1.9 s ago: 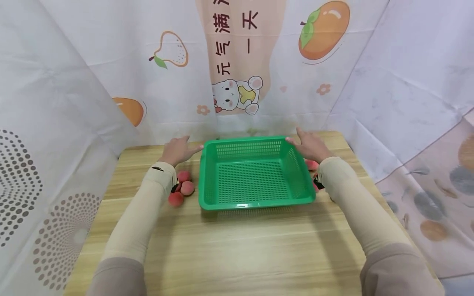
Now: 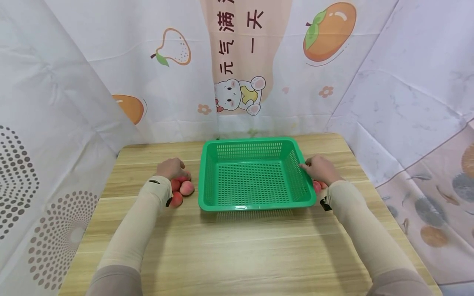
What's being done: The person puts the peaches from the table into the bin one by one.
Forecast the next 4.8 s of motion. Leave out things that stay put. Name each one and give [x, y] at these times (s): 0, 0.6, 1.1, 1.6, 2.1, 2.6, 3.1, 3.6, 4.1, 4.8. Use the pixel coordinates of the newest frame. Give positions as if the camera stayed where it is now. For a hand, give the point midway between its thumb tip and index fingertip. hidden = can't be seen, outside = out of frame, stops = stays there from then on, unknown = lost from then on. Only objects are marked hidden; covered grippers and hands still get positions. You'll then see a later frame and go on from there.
pink peach: [184, 177] [186, 176] [186, 169] [187, 157] [193, 146] [204, 143] [212, 141] [218, 144] [223, 151] [226, 161]
left hand: [189, 173] [190, 179] [188, 168] [191, 155] [197, 145] [208, 142] [217, 141] [223, 145] [228, 152] [226, 161]

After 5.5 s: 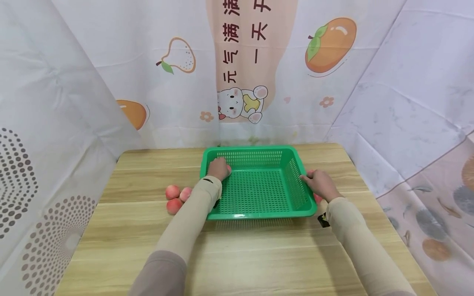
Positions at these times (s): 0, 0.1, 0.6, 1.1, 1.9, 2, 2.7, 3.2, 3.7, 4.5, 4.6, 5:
left hand: [229, 169] [230, 169] [229, 168] [232, 167] [225, 158] [224, 158] [195, 155] [183, 169] [175, 183] [174, 191] stops

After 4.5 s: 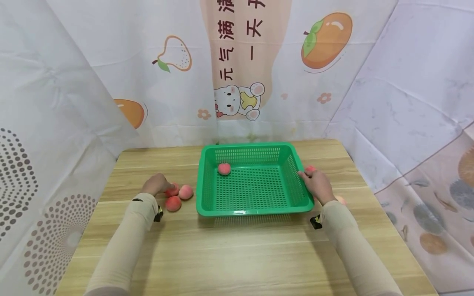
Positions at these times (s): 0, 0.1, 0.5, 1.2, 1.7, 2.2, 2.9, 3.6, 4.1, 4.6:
red and yellow peach: [172, 190] [172, 190] [171, 188] [171, 173] [174, 162] [180, 151] [193, 140] [214, 140] [229, 149] [235, 156]
left hand: [173, 190] [172, 190] [172, 187] [172, 171] [175, 159] [182, 149] [194, 137] [217, 139] [233, 148] [238, 155]

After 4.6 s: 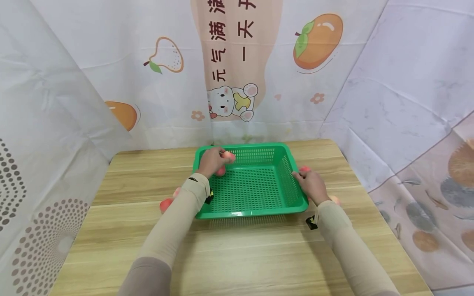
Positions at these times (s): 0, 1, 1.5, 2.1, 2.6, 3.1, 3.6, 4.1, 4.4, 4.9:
red and yellow peach: [229, 157] [230, 167] stops
left hand: [233, 156] [236, 166] [234, 169] [231, 158] [219, 150] [201, 148] [188, 157] [186, 169] [186, 178] [184, 190]

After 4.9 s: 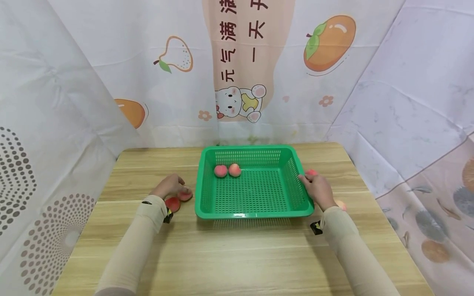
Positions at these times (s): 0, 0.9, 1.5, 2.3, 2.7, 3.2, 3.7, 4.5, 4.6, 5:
pale pink peach: [185, 194] [184, 190] [181, 175] [192, 155] [204, 151] [218, 153] [223, 162] [225, 180] [225, 182] [223, 185]
left hand: [190, 189] [187, 188] [183, 172] [195, 153] [208, 150] [221, 151] [227, 160] [226, 178] stops

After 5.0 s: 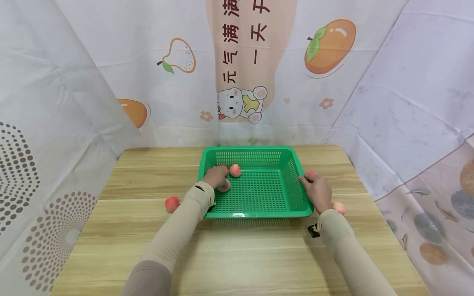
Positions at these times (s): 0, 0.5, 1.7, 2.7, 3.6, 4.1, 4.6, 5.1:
left hand: [226, 179] [226, 178] [220, 168] [188, 176] [173, 202] stops

